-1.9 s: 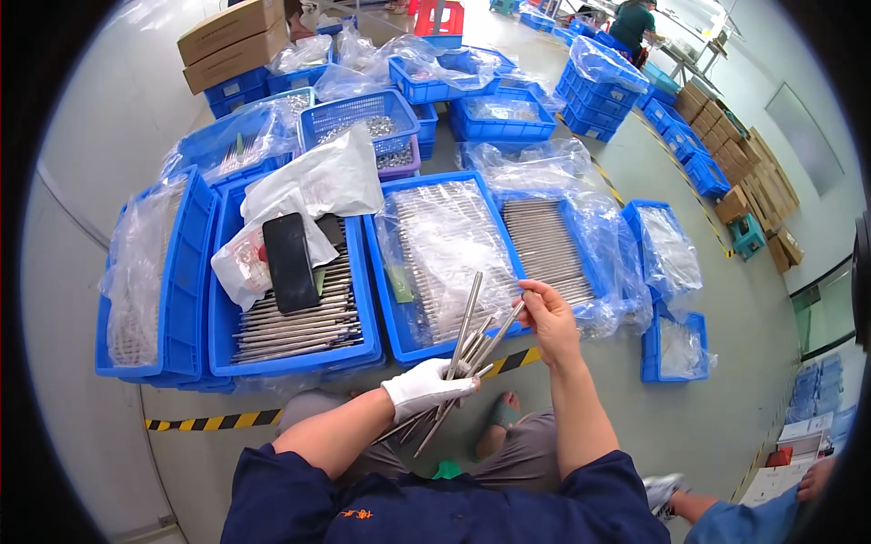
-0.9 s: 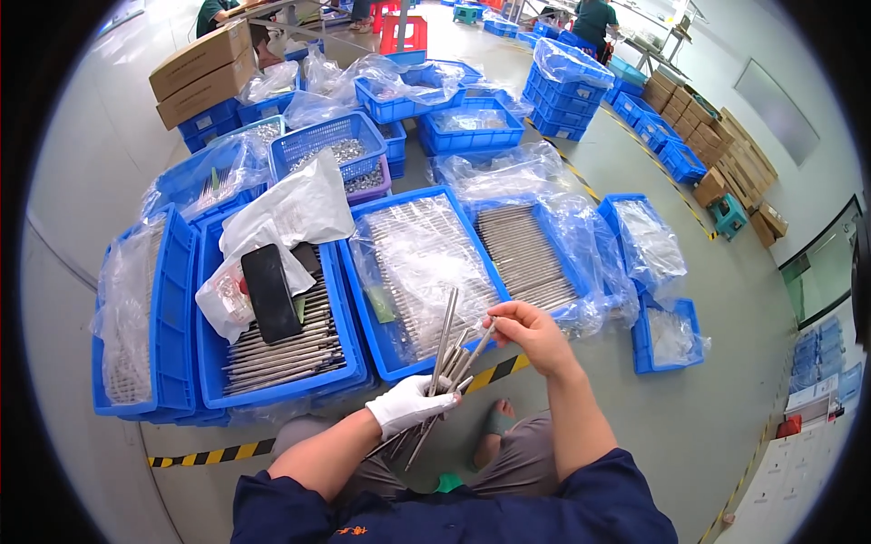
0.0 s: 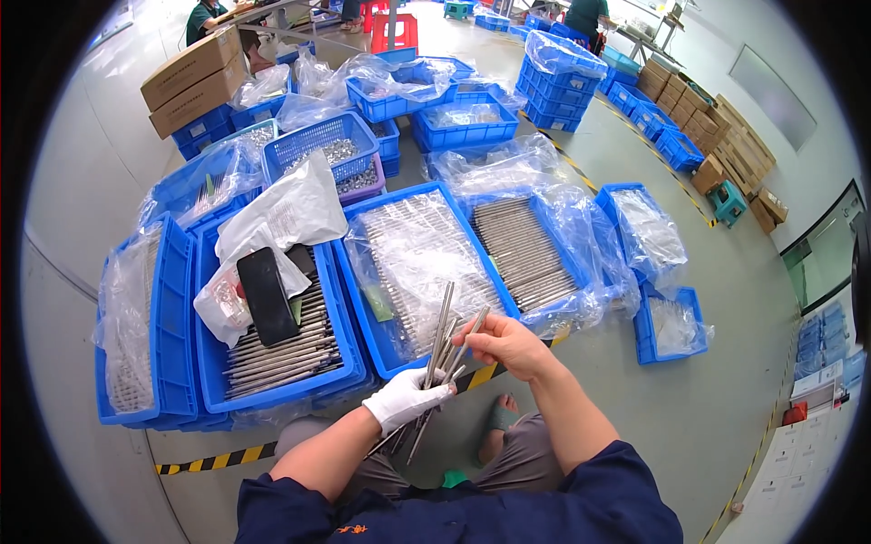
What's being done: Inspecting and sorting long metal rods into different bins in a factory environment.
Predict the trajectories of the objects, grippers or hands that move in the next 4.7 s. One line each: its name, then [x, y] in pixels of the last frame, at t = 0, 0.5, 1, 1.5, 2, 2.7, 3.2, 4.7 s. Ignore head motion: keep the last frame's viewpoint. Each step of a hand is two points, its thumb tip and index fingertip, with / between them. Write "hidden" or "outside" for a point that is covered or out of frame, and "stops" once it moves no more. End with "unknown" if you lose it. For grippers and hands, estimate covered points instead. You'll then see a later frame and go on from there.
bundle of long metal rods: [430, 386] [423, 387] [402, 365] [381, 356] [420, 387] [456, 417] [466, 405] [425, 418]
single steel rod: [465, 345] [464, 329] [446, 356] [409, 372] [494, 302] hidden hidden hidden
single steel rod: [438, 339] [424, 334] [366, 304] [346, 299] [406, 328] [480, 366] [483, 356] [451, 349]
left hand: [453, 390]/[451, 391] [448, 382]/[450, 382] [414, 356]/[413, 327] [396, 343]/[392, 318] [440, 392]/[452, 379] [470, 432]/[486, 419] [473, 419]/[484, 411] [453, 408]/[455, 402]
right hand: [470, 335]/[464, 332] [449, 350]/[444, 350] [446, 356]/[437, 362] [425, 428]/[421, 437] [502, 294]/[484, 292] [497, 311]/[486, 311] [496, 307]/[485, 306] [440, 361]/[442, 367]

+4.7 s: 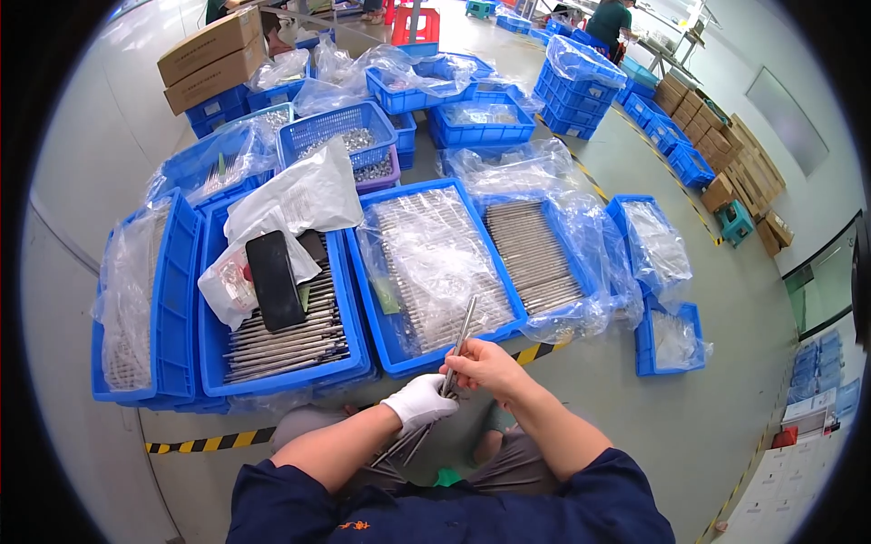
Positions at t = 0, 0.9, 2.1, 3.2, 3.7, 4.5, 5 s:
bundle of long metal rods: [427, 413] [418, 377] [399, 349] [444, 381] [437, 363] [382, 416] [391, 425]
single steel rod: [460, 347] [519, 311] hidden hidden hidden hidden hidden
left hand: [456, 406]/[459, 399] [443, 372]/[441, 318] [395, 312]/[402, 311] [480, 396]/[470, 379] [467, 396]/[463, 385] [411, 440]/[414, 421] [419, 447]/[422, 429]
right hand: [448, 358]/[449, 364] [534, 292]/[525, 295] [472, 445]/[465, 444] [478, 361]/[463, 370] [458, 387]/[441, 384] outside unknown

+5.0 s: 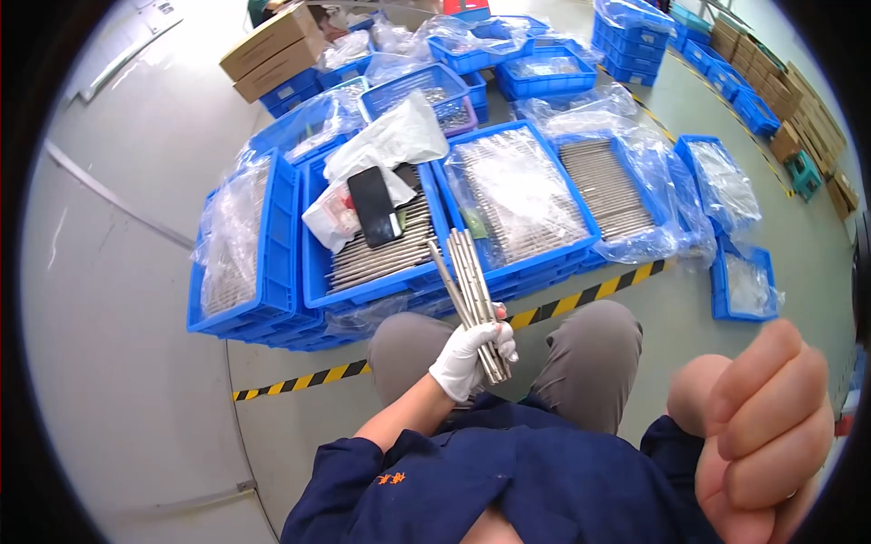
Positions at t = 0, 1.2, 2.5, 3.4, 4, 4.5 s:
bundle of long metal rods: [475, 306] [373, 216] [279, 148] [296, 166] [289, 148] [289, 148]
left hand: [499, 325]/[502, 313] [361, 258]/[355, 230] [279, 163]/[273, 166] [299, 170]/[290, 172] [258, 145]/[252, 143] [140, 314]/[138, 311]
right hand: [720, 502]/[715, 457] [487, 216]/[494, 216] [450, 220]/[461, 217] [453, 220]/[465, 225] [451, 228]/[463, 226] [439, 217]/[453, 214]

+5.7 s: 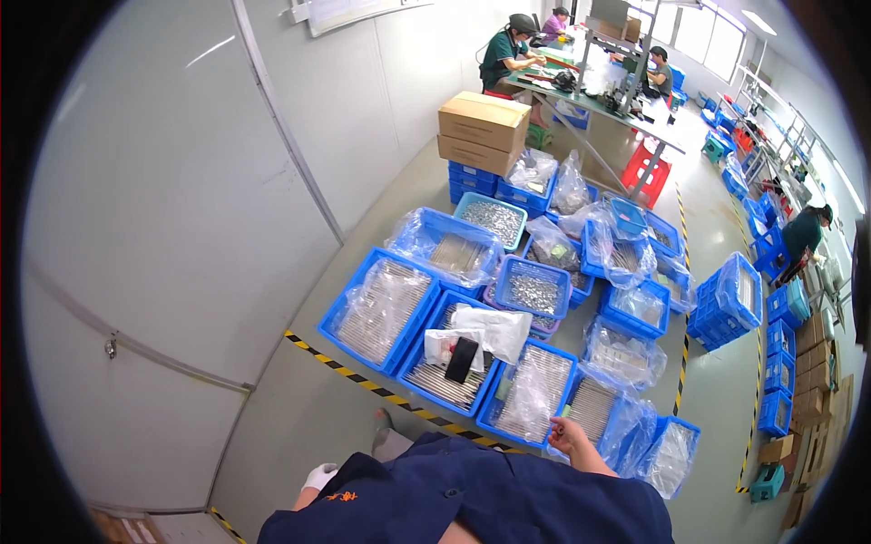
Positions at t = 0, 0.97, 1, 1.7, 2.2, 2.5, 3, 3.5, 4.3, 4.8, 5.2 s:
clear plastic bin liner: [446, 249] [446, 249] [446, 249] [446, 249] [446, 249] [446, 249] [442, 251] [445, 263] [443, 272] [443, 295] [444, 267]
left hand: [338, 471]/[334, 467] [264, 423]/[264, 420] [263, 419]/[263, 417] [249, 320]/[253, 320] [287, 273]/[294, 274] [309, 242]/[312, 244] [378, 254]/[394, 255] [376, 264]/[387, 268] [375, 269]/[383, 274] [408, 217]/[405, 223] [428, 233]/[425, 237]
right hand: [552, 418]/[551, 421] [419, 454]/[425, 457] [415, 453]/[421, 455] [325, 387]/[333, 395] [335, 314]/[341, 319] [391, 265]/[397, 268] [459, 283]/[468, 287] [469, 306]/[469, 316] [479, 327]/[482, 331] [495, 308]/[497, 312] [406, 251]/[407, 254]

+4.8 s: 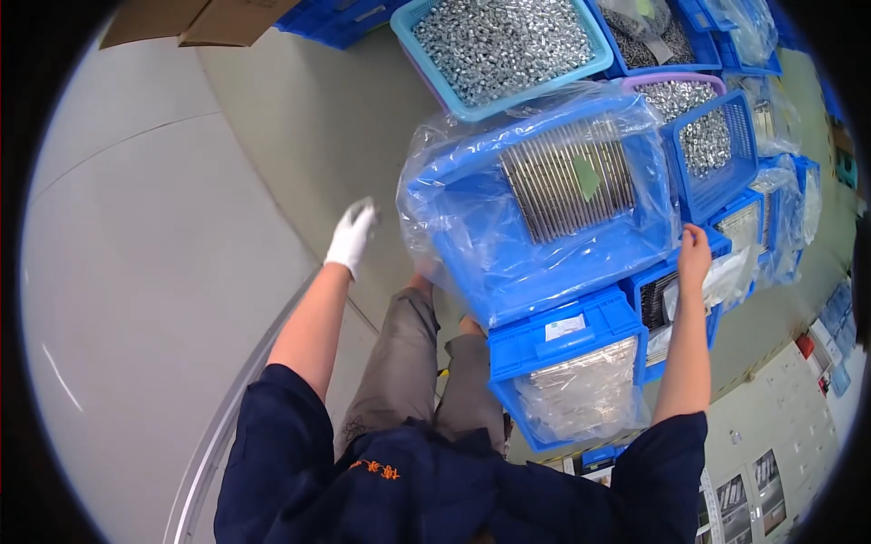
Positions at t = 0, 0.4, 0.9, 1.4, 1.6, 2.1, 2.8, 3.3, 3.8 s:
left hand: [373, 205]/[373, 201] [428, 168]/[418, 167] [416, 158]/[410, 155] [394, 155]/[391, 152] [353, 206]/[343, 208] [395, 209]/[387, 189] [563, 73]/[553, 66] [524, 54]/[508, 45] [323, 300]/[320, 291]
right hand: [687, 231]/[685, 226] [502, 297]/[499, 290] [479, 243]/[482, 225] [445, 201]/[454, 179] [483, 251]/[484, 246] [496, 447]/[490, 446] [447, 446]/[442, 446] [451, 443]/[444, 443] [431, 457]/[434, 446]

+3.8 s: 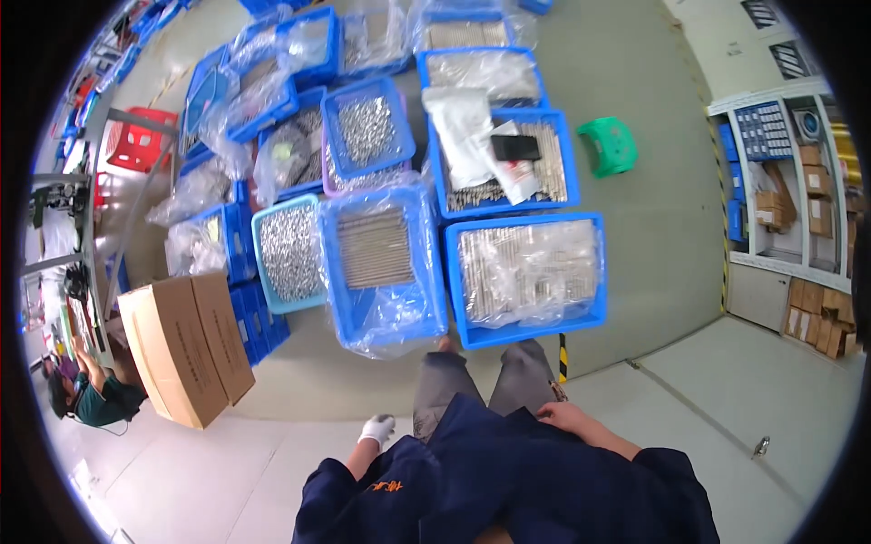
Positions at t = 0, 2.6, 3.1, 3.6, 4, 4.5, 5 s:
left hand: [389, 415]/[390, 414] [635, 142]/[610, 144] [620, 126]/[608, 135] [661, 115]/[653, 111] [626, 136]/[621, 139] [559, 54]/[556, 59] [534, 56]/[527, 58]
right hand: [540, 418]/[540, 410] [775, 50]/[771, 45] [659, 66]/[651, 69] [622, 49]/[616, 54] [631, 34]/[626, 41] [561, 75]/[560, 75] [562, 86]/[559, 85]

